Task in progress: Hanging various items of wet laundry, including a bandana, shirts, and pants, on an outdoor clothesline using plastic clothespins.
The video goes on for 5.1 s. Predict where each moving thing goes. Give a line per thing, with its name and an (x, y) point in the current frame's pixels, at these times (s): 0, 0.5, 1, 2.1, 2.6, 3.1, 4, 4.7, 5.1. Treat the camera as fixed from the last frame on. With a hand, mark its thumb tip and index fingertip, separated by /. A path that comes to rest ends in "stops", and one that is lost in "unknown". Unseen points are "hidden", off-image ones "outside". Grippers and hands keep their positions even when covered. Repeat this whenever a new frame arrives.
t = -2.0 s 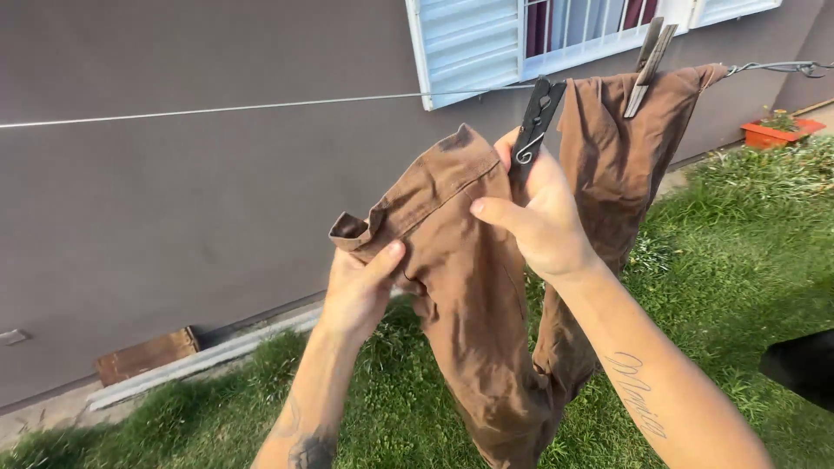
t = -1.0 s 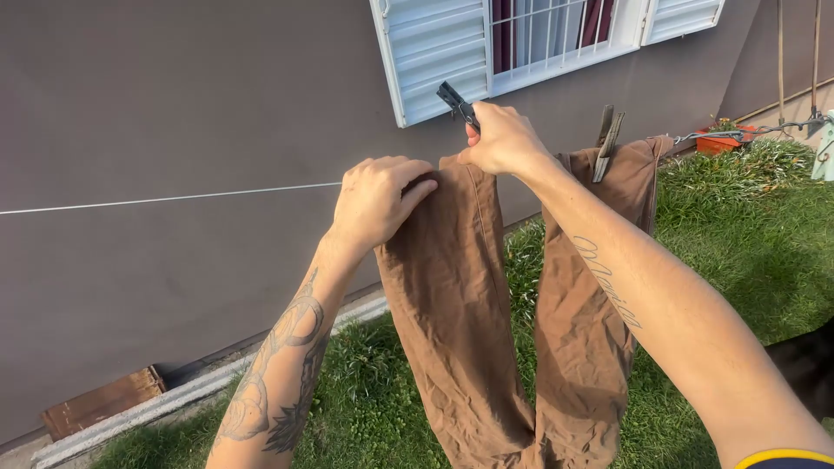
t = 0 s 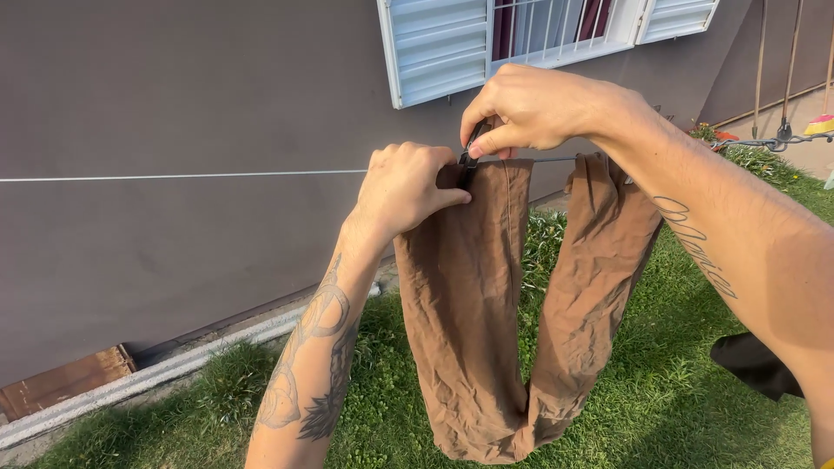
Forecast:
brown pants: (495, 326) (524, 292) (524, 292) hidden hidden hidden hidden hidden hidden
black plastic clothespin: (470, 151) (479, 127) hidden hidden hidden hidden hidden hidden hidden
left hand: (466, 195)/(435, 184) (466, 192)/(435, 155) (646, 431)/(643, 419) outside outside outside unknown
right hand: (470, 154)/(469, 155) (592, 199)/(611, 142) outside unknown

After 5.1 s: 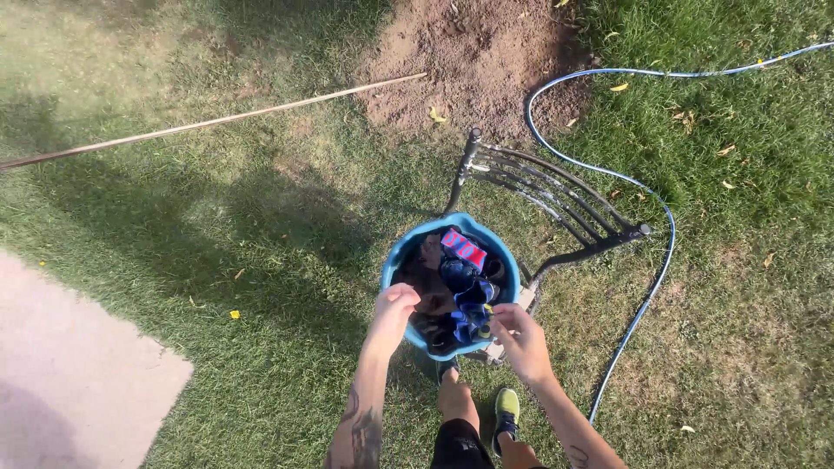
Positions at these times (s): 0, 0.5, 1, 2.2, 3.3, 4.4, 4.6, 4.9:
black long-sleeved zip top: (425, 289) (438, 315) (456, 321) (508, 325) hidden hidden hidden outside
left hand: (417, 300)/(416, 301) (439, 384)/(438, 381) (443, 281)/(416, 274) (121, 298)/(165, 338) unknown
right hand: (494, 325)/(492, 310) (437, 357)/(444, 301) (481, 362)/(467, 366) outside/(766, 191) unknown

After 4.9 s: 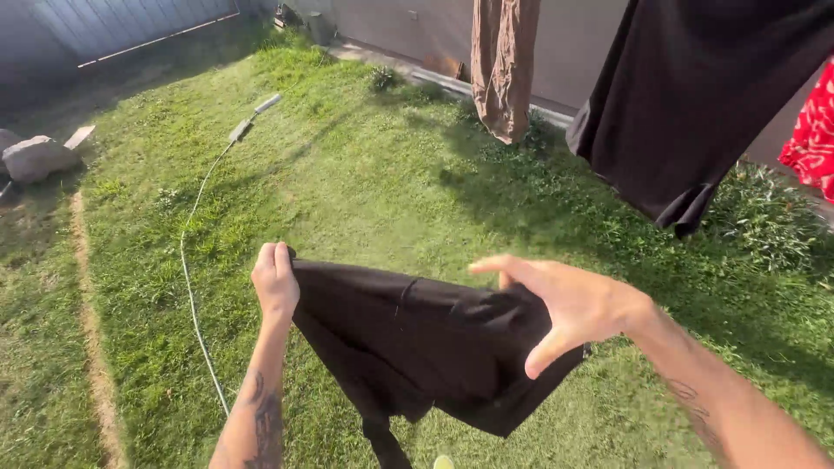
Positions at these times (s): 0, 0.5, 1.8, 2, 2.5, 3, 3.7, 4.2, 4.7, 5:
black long-sleeved zip top: (424, 345) (365, 184) (418, 73) (398, 62) outside outside outside outside outside outside
left hand: (273, 239)/(282, 251) (278, 136)/(276, 141) (343, 99)/(341, 104) (346, 44)/(349, 40) outside outside outside outside outside outside
right hand: (525, 358)/(475, 259) (441, 104)/(437, 107) outside (458, 13)/outside outside outside outside outside outside outside

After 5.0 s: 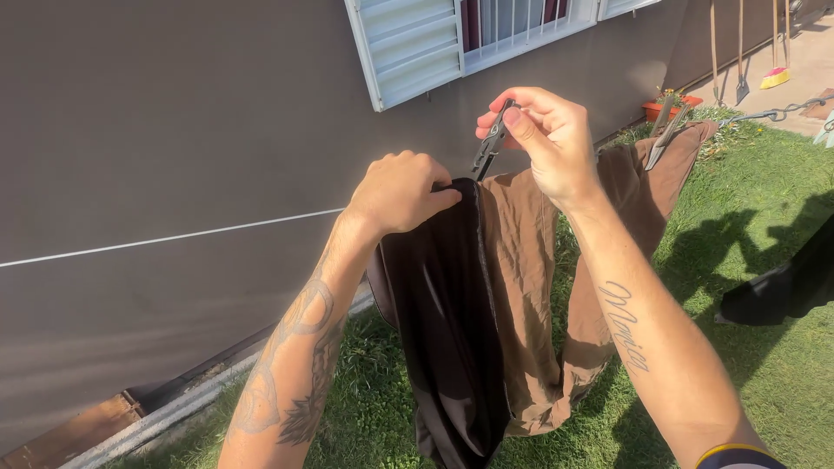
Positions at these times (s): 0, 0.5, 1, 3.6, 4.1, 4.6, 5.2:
black plastic clothespin: (491, 141) (464, 172) (455, 173) stops
black long-sleeved zip top: (440, 319) (442, 326) (415, 326) hidden outside (294, 441) (361, 370)
left hand: (448, 194)/(442, 202) (445, 207)/(440, 202) (370, 221)/(351, 195) outside outside outside outside
right hand: (499, 112)/(487, 111) (458, 143)/(451, 147) (461, 185)/(464, 126) unknown

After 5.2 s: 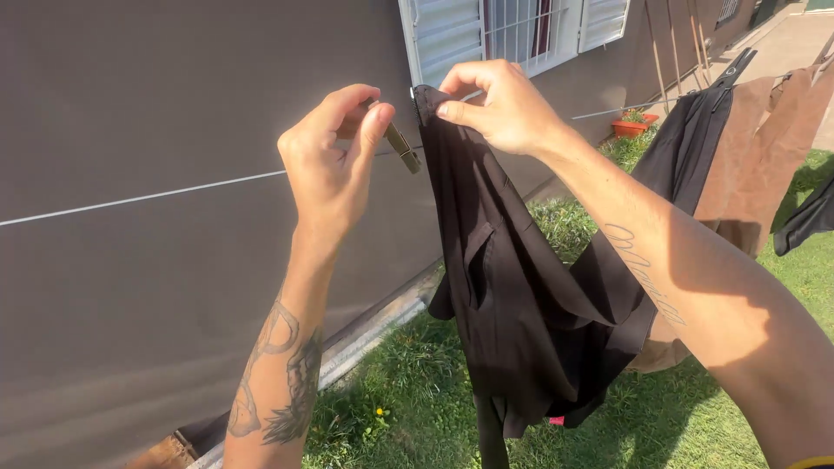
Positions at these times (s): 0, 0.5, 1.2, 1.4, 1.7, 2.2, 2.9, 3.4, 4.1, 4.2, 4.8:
black long-sleeved zip top: (547, 313) (528, 316) (518, 336) (523, 332) (548, 314) (548, 314) hidden hidden hidden hidden hidden
weathered wooden clothespin: (397, 141) (410, 152) (418, 181) (423, 167) (424, 141) hidden hidden hidden hidden hidden hidden
left hand: (385, 105)/(379, 102) (400, 124)/(396, 120) (415, 164)/(418, 156) (419, 161)/(415, 134) (406, 139)/(401, 114) (614, 280)/(613, 278) outside outside outside outside outside
right hand: (438, 108)/(441, 113) (408, 164)/(410, 156) (413, 181)/(408, 183) (418, 169)/(407, 175) (454, 144)/(440, 153) (782, 304)/(770, 294) outside outside outside outside outside

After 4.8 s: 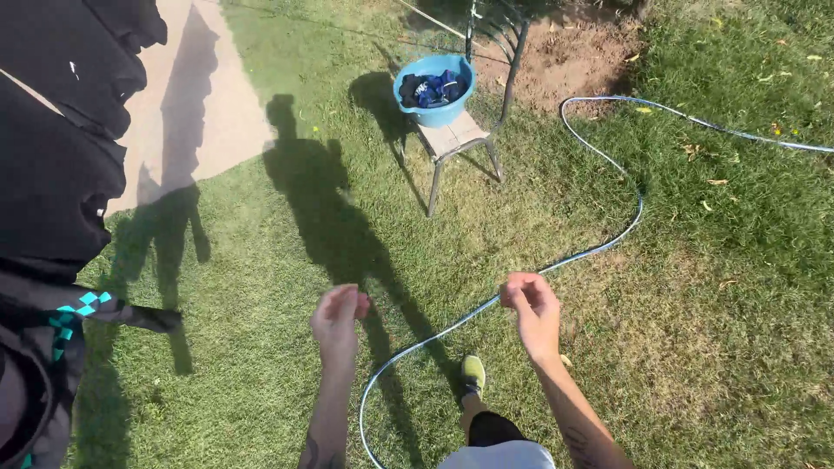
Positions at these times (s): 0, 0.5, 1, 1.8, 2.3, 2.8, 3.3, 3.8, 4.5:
black shorts with white print: (414, 90) (414, 90) (414, 90) (413, 94) (418, 32) (432, 8) outside outside (313, 98)
left hand: (357, 290)/(361, 286) (339, 149)/(343, 147) (363, 81)/(366, 83) (389, 76)/(393, 79) (430, 53)/(411, 52) (426, 31)/(424, 30) outside outside (328, 168)/(241, 225)
right hand: (510, 282)/(507, 276) (438, 112)/(438, 114) (425, 83)/(428, 85) (420, 97)/(419, 96) (432, 40)/(434, 33) (452, 10)/(453, 4) outside outside (247, 124)/(248, 132)

